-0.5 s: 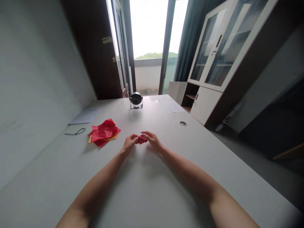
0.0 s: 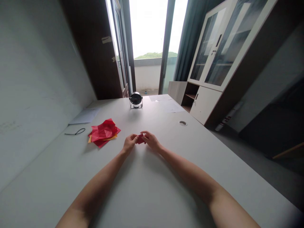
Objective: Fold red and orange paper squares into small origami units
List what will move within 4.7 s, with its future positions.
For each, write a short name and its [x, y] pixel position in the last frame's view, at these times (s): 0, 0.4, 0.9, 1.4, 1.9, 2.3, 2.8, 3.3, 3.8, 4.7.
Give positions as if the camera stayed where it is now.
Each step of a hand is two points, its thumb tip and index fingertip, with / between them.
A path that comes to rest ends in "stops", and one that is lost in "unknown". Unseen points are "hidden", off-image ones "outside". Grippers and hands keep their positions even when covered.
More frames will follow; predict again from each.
left hand: [139, 137]/[139, 138] [138, 136]/[138, 137] [139, 137]/[139, 137] [140, 138]/[140, 138] [135, 135]/[135, 135] [130, 132]/[130, 133] [135, 134]/[134, 134] [138, 139]/[140, 134] [139, 141]/[138, 143] [138, 140]/[137, 142]
right hand: [142, 138]/[141, 134] [142, 137]/[142, 138] [143, 137]/[143, 138] [142, 137]/[142, 139] [145, 134]/[145, 135] [149, 135]/[148, 135] [143, 140]/[142, 137] [143, 138]/[144, 139] [141, 141]/[144, 142] [145, 140]/[146, 141]

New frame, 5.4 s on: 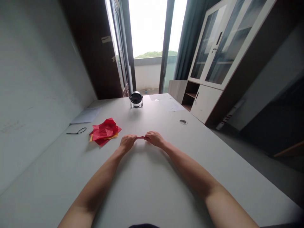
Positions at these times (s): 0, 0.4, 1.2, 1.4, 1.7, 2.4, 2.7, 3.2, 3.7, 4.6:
red origami boat: [141, 137] [140, 135] [138, 133] [138, 133] [138, 132] [138, 132] [148, 125] [163, 122] [175, 122] [174, 122]
left hand: [136, 139]/[136, 140] [135, 136]/[136, 138] [132, 131]/[133, 133] [132, 131]/[132, 133] [133, 132]/[132, 133] [133, 133]/[133, 133] [134, 133]/[134, 134] [134, 133]/[134, 134] [134, 134]/[134, 134] [117, 133]/[109, 126]
right hand: [145, 139]/[147, 140] [146, 137]/[147, 140] [146, 135]/[146, 136] [146, 134]/[146, 135] [147, 134]/[147, 133] [147, 133]/[148, 132] [155, 128]/[155, 128] [169, 125]/[169, 125] [180, 127]/[180, 125] [172, 124]/[169, 124]

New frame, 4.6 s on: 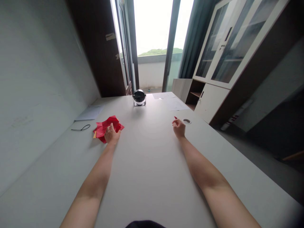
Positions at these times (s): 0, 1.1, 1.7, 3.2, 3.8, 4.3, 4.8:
creased red paper square: [109, 128] [138, 133] [144, 138] [146, 136] [143, 134] stops
left hand: [120, 130]/[112, 124] [134, 130]/[135, 130] [139, 141]/[139, 131] [144, 141]/[146, 136] [139, 138]/[141, 133] [138, 138]/[141, 133] [140, 139]/[144, 137]
right hand: [176, 124]/[173, 123] [155, 131]/[152, 132] [147, 141]/[145, 134] [151, 133]/[149, 131] [146, 140]/[143, 135] [153, 133]/[153, 126] [150, 133]/[147, 127]

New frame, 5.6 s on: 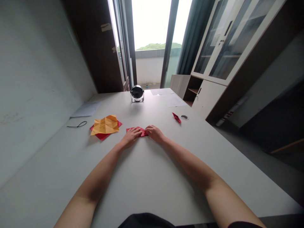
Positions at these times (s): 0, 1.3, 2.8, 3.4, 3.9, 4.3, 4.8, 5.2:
creased red paper square: [142, 132] [143, 134] [139, 131] [142, 130] [143, 133] [144, 131] [140, 142] [135, 134]
left hand: [137, 137]/[143, 132] [142, 138]/[144, 140] [132, 126]/[131, 124] [140, 132]/[143, 130] [142, 134]/[144, 135] [138, 131]/[140, 133] [141, 133]/[141, 135] [133, 127]/[133, 127]

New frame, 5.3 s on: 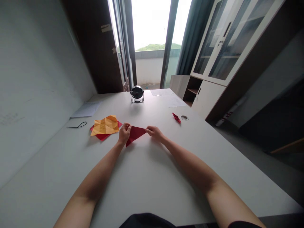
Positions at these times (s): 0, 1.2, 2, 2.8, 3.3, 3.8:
creased red paper square: [135, 134] [137, 134] [137, 135] [137, 135] [142, 133] [142, 132]
left hand: [132, 127]/[131, 127] [134, 126]/[133, 127] [135, 127]/[136, 128] [135, 128]/[137, 128] [137, 129]/[136, 126] [143, 133]/[141, 124]
right hand: [146, 130]/[147, 134] [139, 135]/[139, 137] [140, 133]/[139, 133] [140, 135]/[139, 134] [145, 134]/[143, 132] [146, 132]/[144, 131]

